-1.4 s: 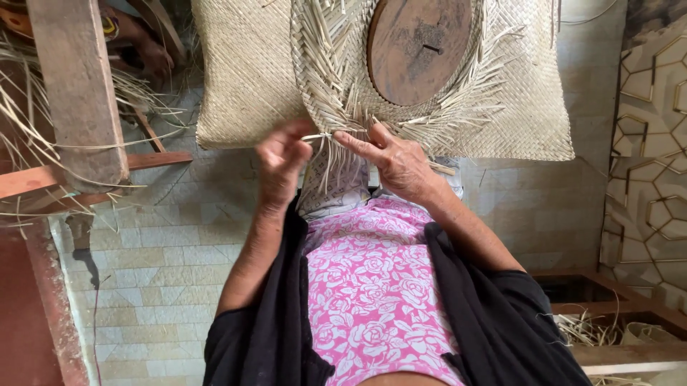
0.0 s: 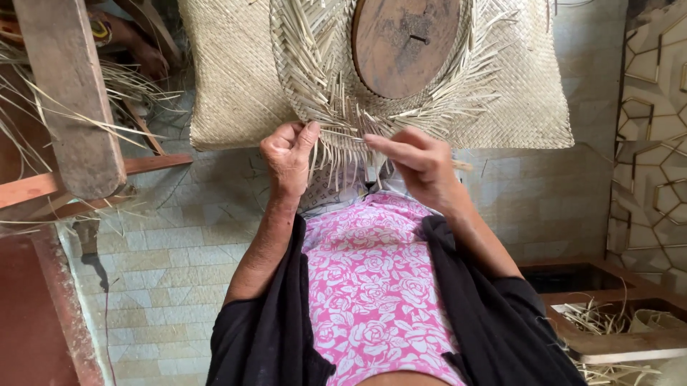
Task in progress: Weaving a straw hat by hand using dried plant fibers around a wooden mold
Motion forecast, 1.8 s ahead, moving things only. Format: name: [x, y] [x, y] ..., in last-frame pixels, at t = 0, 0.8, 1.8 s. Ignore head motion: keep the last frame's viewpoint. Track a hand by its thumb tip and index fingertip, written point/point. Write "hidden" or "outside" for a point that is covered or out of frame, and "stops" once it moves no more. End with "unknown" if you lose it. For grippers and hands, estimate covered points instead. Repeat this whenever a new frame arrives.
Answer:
left hand: [319, 123]/[317, 137] [321, 127]/[319, 142] [321, 138]/[322, 145]
right hand: [388, 149]/[368, 139] [365, 141]/[340, 140] [348, 143]/[330, 140]

